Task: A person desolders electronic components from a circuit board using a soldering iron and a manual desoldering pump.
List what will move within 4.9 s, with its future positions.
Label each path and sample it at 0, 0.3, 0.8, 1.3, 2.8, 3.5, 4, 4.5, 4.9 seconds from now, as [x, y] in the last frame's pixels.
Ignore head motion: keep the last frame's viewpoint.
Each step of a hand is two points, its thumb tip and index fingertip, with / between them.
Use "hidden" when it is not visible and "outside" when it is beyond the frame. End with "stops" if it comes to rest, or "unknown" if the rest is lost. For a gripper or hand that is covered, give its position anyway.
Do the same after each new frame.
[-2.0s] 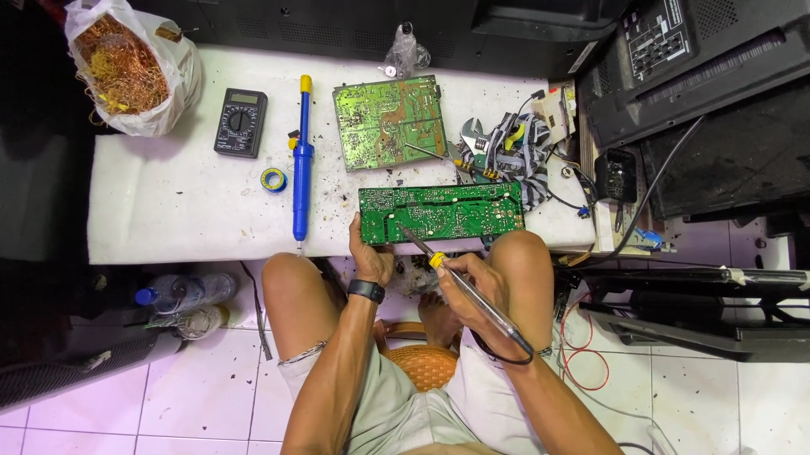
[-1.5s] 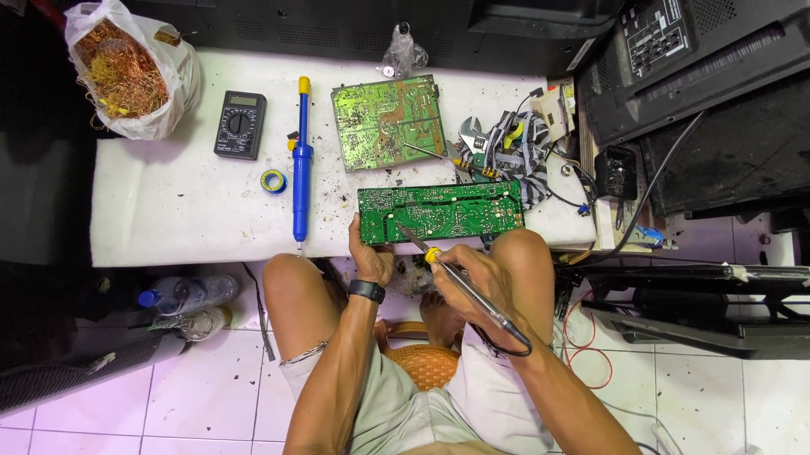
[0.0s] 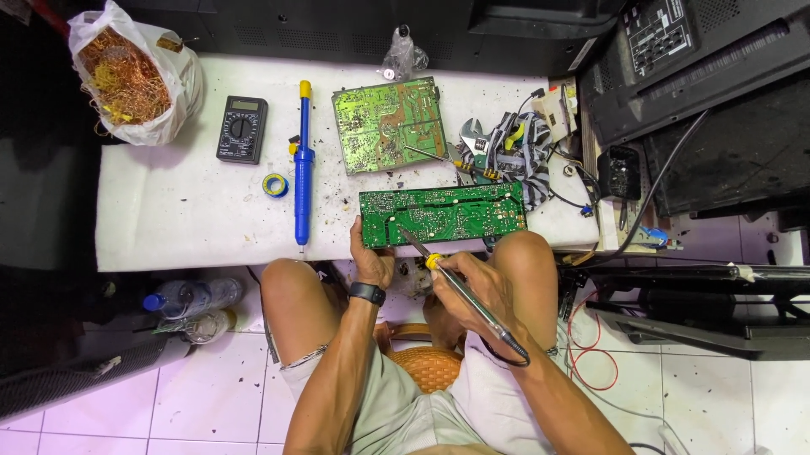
soldering iron with yellow collar: [462, 292] [465, 285] [468, 282] [469, 286] [491, 293] [480, 308] [475, 306] [487, 293] [462, 251]
left hand: [356, 219]/[371, 210] [356, 218]/[370, 211] [355, 218]/[369, 212] [354, 219]/[368, 212] [357, 222]/[368, 214] [355, 222]/[367, 211] [356, 220]/[370, 210] [362, 226]/[365, 215] [323, 214]/[333, 203]
right hand: [437, 279]/[443, 269] [437, 271]/[443, 261] [440, 268]/[447, 257] [442, 273]/[448, 260] [473, 282]/[480, 272] [454, 294]/[460, 280] [448, 294]/[454, 279] [461, 289]/[468, 267] [435, 270]/[445, 240]

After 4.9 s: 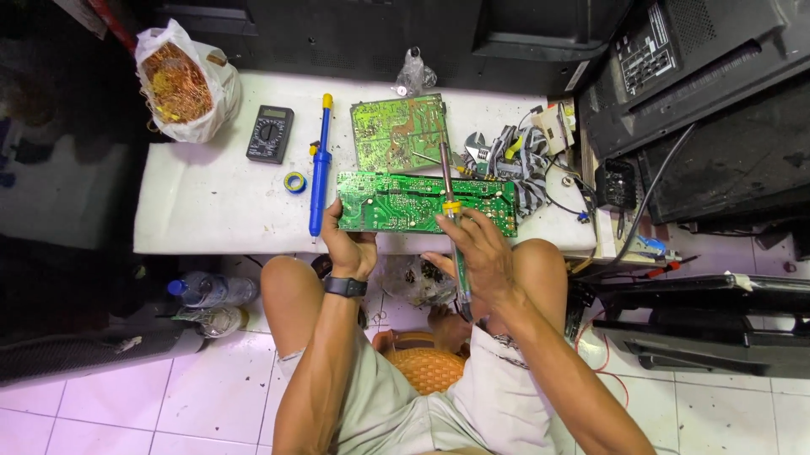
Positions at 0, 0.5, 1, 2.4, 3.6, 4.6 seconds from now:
long green circuit board: [427, 205] [391, 187] [404, 186] [402, 193] [411, 206] [413, 206]
soldering iron with yellow collar: [454, 231] [431, 210] [460, 188] [422, 228] [435, 230] [428, 223]
left hand: [335, 203]/[344, 196] [287, 170]/[315, 150] [343, 154]/[339, 164] [328, 160]/[345, 152] [330, 181]/[355, 176] [343, 184]/[356, 180]
right hand: [430, 250]/[439, 219] [426, 214]/[418, 204] [444, 187]/[442, 171] [416, 229]/[409, 224] [409, 224]/[412, 207] [406, 219]/[408, 207]

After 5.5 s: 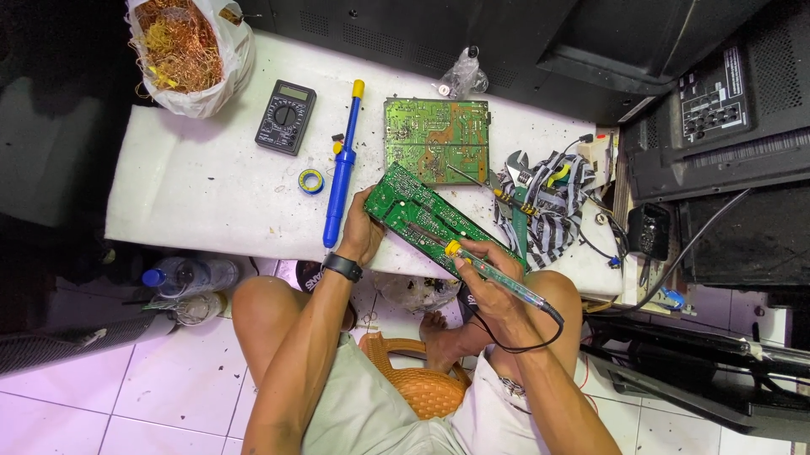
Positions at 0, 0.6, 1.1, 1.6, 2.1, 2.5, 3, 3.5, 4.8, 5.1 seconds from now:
soldering iron with yellow collar: [482, 267] [481, 259] [484, 256] [484, 255] [483, 254] [480, 256] [488, 255] [489, 259] [465, 295] [453, 304]
right hand: [455, 259]/[461, 243] [457, 251]/[461, 235] [459, 251]/[463, 237] [459, 251]/[463, 237] [457, 248]/[460, 235] [455, 251]/[460, 234] [463, 248]/[467, 236] [467, 252]/[469, 240] [445, 287]/[444, 270] [431, 290]/[433, 283]

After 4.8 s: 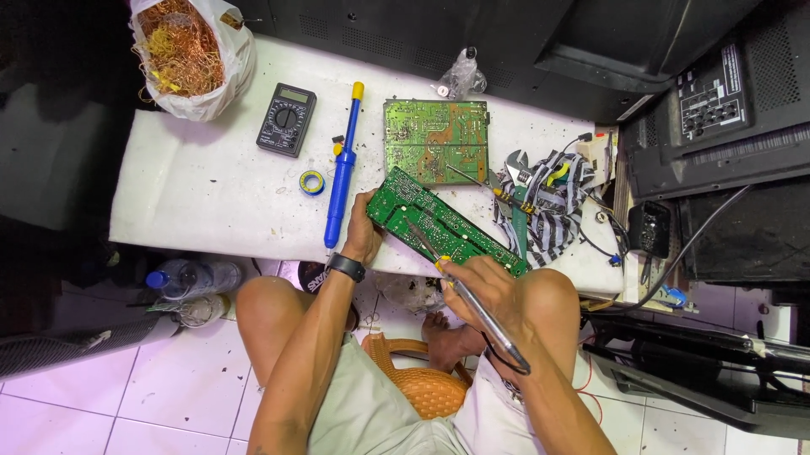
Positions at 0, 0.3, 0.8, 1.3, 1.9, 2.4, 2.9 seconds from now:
soldering iron with yellow collar: [464, 293] [452, 302] stops
right hand: [445, 285]/[443, 269] [430, 289]/[433, 281] stops

